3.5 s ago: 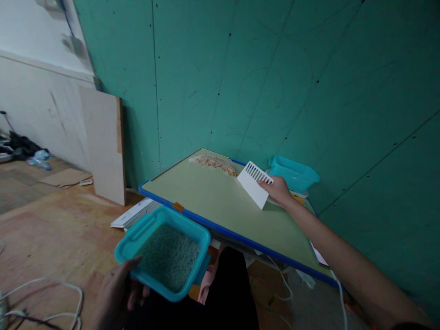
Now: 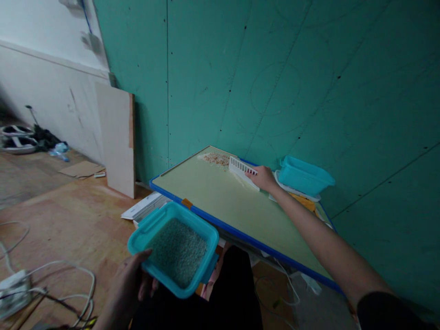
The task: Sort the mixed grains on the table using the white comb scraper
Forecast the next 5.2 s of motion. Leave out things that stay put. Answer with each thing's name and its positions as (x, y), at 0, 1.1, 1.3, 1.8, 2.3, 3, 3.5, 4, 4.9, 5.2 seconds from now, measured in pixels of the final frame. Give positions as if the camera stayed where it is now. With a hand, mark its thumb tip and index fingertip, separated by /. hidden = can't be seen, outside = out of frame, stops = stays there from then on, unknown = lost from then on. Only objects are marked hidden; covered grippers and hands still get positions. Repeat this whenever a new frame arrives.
white comb scraper: (243, 172) (244, 179) (246, 176) (240, 179) (232, 186) (260, 186) (251, 203) (236, 210) (228, 207) (232, 188)
teal container of rice: hidden (175, 249) (175, 249) (176, 249) (177, 249) (194, 259) (207, 253) (201, 245) (191, 241) (188, 242)
right hand: (247, 173)/(248, 176) (250, 184)/(247, 183) (251, 179)/(250, 181) (247, 182)/(244, 182) (241, 190)/(236, 189) (262, 185)/(264, 181) (259, 201)/(259, 197) (244, 207)/(242, 203) (236, 204)/(234, 200) (237, 186)/(240, 182)

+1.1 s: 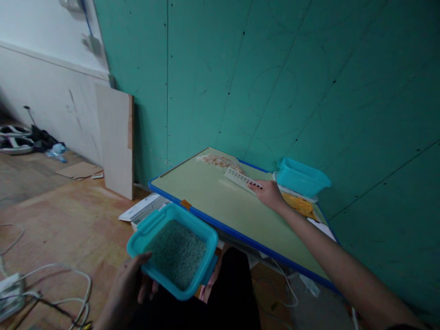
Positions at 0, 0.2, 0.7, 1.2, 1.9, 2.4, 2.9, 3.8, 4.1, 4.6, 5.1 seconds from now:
white comb scraper: (243, 181) (244, 177) (239, 180) (231, 188) (259, 187) (250, 204) (234, 212) (227, 209) (231, 189) (218, 200) (219, 204)
teal container of rice: (174, 250) (174, 250) (174, 250) (176, 251) (193, 260) (206, 254) (200, 246) (190, 242) (187, 243) (180, 240) (181, 240)
left hand: (151, 248)/(144, 288) (150, 248)/(142, 291) (150, 248)/(142, 292) (154, 251)/(148, 296) (169, 257)/(166, 300) (185, 246)/(175, 285) (183, 238)/(173, 274) (169, 234)/(161, 267) (166, 234)/(156, 269) (161, 233)/(150, 265) (161, 234)/(149, 268)
right hand: (249, 185)/(246, 185) (250, 181)/(248, 183) (245, 184)/(243, 184) (240, 192)/(234, 190) (260, 186)/(262, 182) (257, 202)/(257, 198) (242, 209)/(240, 205) (234, 206)/(233, 201) (236, 188)/(238, 184) (224, 196)/(225, 193) (226, 199)/(227, 195)

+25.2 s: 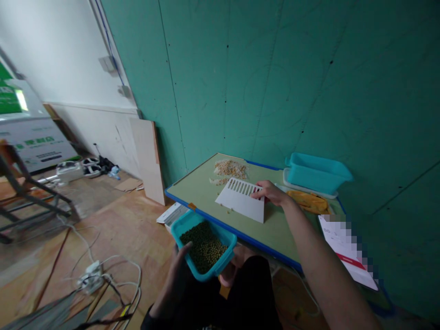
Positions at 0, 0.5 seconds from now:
white comb scraper: (242, 198) (239, 183)
right hand: (251, 197)/(254, 192) (247, 185)/(252, 182)

